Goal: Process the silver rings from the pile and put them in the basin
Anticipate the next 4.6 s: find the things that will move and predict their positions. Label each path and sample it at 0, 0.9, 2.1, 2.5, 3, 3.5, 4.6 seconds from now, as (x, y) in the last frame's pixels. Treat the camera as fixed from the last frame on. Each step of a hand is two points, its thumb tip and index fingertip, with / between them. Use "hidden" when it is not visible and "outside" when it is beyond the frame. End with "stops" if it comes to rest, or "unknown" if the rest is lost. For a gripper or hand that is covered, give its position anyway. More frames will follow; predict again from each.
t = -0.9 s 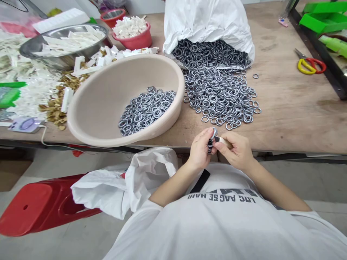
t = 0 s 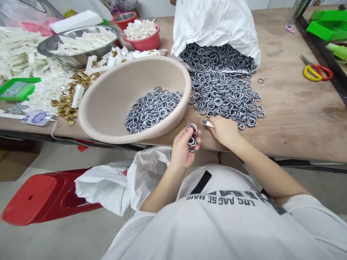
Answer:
small white-handled knife: (209, 123) (182, 85) (238, 127) (238, 125) (235, 127) (231, 132) (233, 122)
handful of silver rings: (192, 138) (131, 93) hidden hidden hidden hidden hidden
stack of silver rings: hidden (169, 86) (230, 131) (230, 131) (228, 126) (224, 129) (209, 122)
left hand: (195, 129)/(196, 129) (149, 86)/(151, 104) (232, 133)/(230, 136) (231, 132)/(228, 134) (231, 134)/(229, 136) (227, 133)/(224, 136) (215, 123)/(218, 126)
right hand: (210, 126)/(211, 124) (167, 81)/(176, 90) (230, 125)/(229, 129) (230, 126)/(227, 126) (227, 128)/(227, 129) (229, 133)/(230, 138) (226, 124)/(227, 127)

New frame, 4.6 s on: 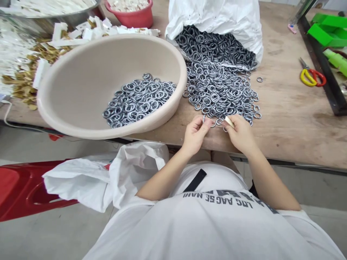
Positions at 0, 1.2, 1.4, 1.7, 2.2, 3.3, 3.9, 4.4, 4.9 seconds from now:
small white-handled knife: (229, 121) (224, 135) (223, 134) (234, 128) (220, 123) (224, 133) (229, 124) (231, 121) (230, 126)
stack of silver rings: (204, 119) (214, 130) (214, 130) (213, 128) (202, 115) (215, 129) (209, 126) (207, 121) (211, 124)
silver ring: (225, 129) (217, 131) (217, 131) (216, 128) hidden hidden hidden hidden hidden
silver ring: hidden hidden hidden (213, 123) (214, 124) (218, 130) (212, 127) hidden hidden
silver ring: hidden hidden hidden hidden hidden hidden (226, 129) (226, 129) (219, 125)
left hand: (211, 122)/(214, 124) (223, 136)/(220, 136) (223, 136)/(220, 138) (218, 132)/(215, 134) (206, 119)/(209, 119) (219, 135)/(219, 137) (213, 131)/(213, 135) (214, 125)/(214, 122) (220, 130)/(219, 130)
right hand: (222, 123)/(222, 126) (223, 136)/(223, 140) (223, 137)/(223, 141) (231, 124)/(229, 130) (215, 125)/(215, 125) (223, 136)/(221, 140) (227, 123)/(225, 127) (222, 121)/(222, 124) (221, 125)/(221, 125)

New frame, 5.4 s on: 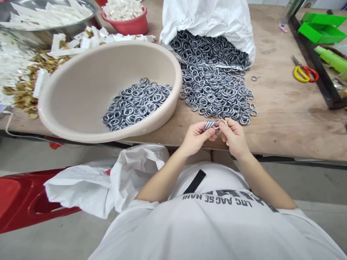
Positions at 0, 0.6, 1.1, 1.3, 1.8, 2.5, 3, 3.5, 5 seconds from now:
small white-handled knife: (226, 123) (220, 132) (221, 132) (229, 126) (224, 127) (223, 122) (219, 125) (226, 124) (222, 121)
stack of silver rings: (209, 126) (209, 126) (209, 126) (209, 128) (207, 127) (196, 117) (195, 117) (206, 124) (208, 125)
silver ring: (216, 129) (214, 129) (215, 129) (216, 130) (214, 129) (202, 117) hidden hidden hidden
left hand: (215, 131)/(217, 130) (216, 132)/(216, 130) (216, 132)/(216, 132) (216, 133)/(215, 134) (215, 132)/(214, 134) (203, 121)/(203, 122) (201, 118)/(203, 120) (217, 129)/(215, 128) (213, 130)/(215, 132)
right hand: (220, 122)/(218, 127) (218, 134)/(218, 138) (218, 134)/(218, 138) (228, 125)/(225, 131) (224, 126)/(222, 132) (219, 124)/(220, 124) (218, 127)/(218, 126) (218, 123)/(219, 127) (219, 125)/(218, 128)

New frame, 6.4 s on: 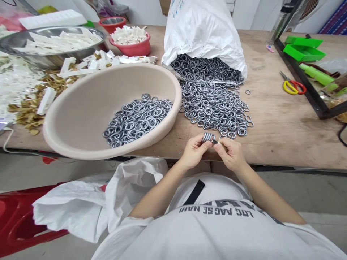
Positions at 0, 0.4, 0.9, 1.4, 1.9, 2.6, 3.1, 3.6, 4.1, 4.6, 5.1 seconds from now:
small white-handled knife: (218, 143) (225, 135) (230, 136) (225, 136) (224, 134) (230, 135) (235, 134) (227, 138) (221, 137) (223, 138) (222, 140)
silver ring: (214, 139) (207, 134) hidden hidden hidden hidden hidden hidden hidden hidden hidden
silver ring: hidden (222, 139) (218, 137) (215, 139) (215, 141) (214, 141) hidden hidden hidden hidden hidden
right hand: (216, 146)/(218, 151) (224, 135)/(223, 140) (222, 136)/(222, 141) (216, 136)/(217, 140) (220, 135)/(217, 140) (229, 133)/(227, 141) (232, 134)/(232, 135) (218, 137)/(217, 141) (213, 139)/(215, 138) (215, 139)/(218, 139) (222, 143)/(220, 146)

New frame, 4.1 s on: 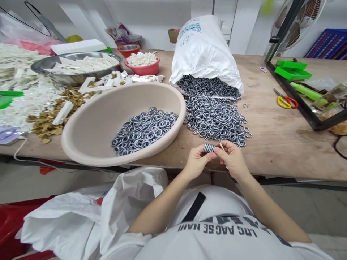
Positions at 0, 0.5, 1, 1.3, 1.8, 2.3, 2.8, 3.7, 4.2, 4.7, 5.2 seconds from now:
small white-handled knife: (222, 147) (224, 147) (223, 149) (218, 153) (229, 146) (232, 147) (229, 147) (228, 148) (218, 153) (218, 152) (221, 150)
silver ring: hidden hidden hidden hidden hidden (223, 150) (218, 151) (217, 150) (215, 147) (215, 147) (217, 150)
right hand: (215, 148)/(216, 147) (216, 148)/(219, 149) (223, 152)/(221, 155) (218, 157)/(216, 160) (229, 144)/(228, 150) (226, 147)/(226, 151) (221, 146)/(221, 149) (219, 147)/(219, 147) (219, 155)/(217, 157) (218, 155)/(215, 157) (222, 150)/(219, 154)

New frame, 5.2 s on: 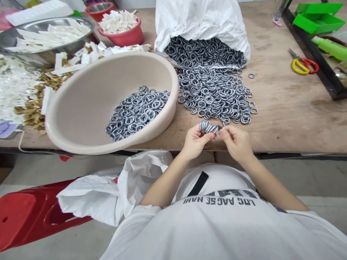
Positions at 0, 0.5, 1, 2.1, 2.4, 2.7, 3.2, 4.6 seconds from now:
small white-handled knife: (221, 129) (220, 125) (120, 80) (179, 91) (211, 93) (222, 91) (216, 101) (219, 65)
stack of silver rings: (208, 128) (210, 132) (106, 95) hidden hidden hidden hidden hidden
left hand: (215, 134)/(212, 132) (215, 141)/(217, 139) (111, 97)/(125, 118) (150, 122)/(155, 108) (188, 172)/(187, 168) (205, 156)/(205, 152) (205, 149)/(205, 143) (216, 92)/(210, 81)
right hand: (222, 129)/(220, 133) (209, 130)/(206, 127) (103, 85)/(126, 100) (166, 90)/(171, 97) (199, 91)/(201, 96) (213, 91)/(220, 101) (214, 102)/(212, 102) (219, 65)/(215, 58)

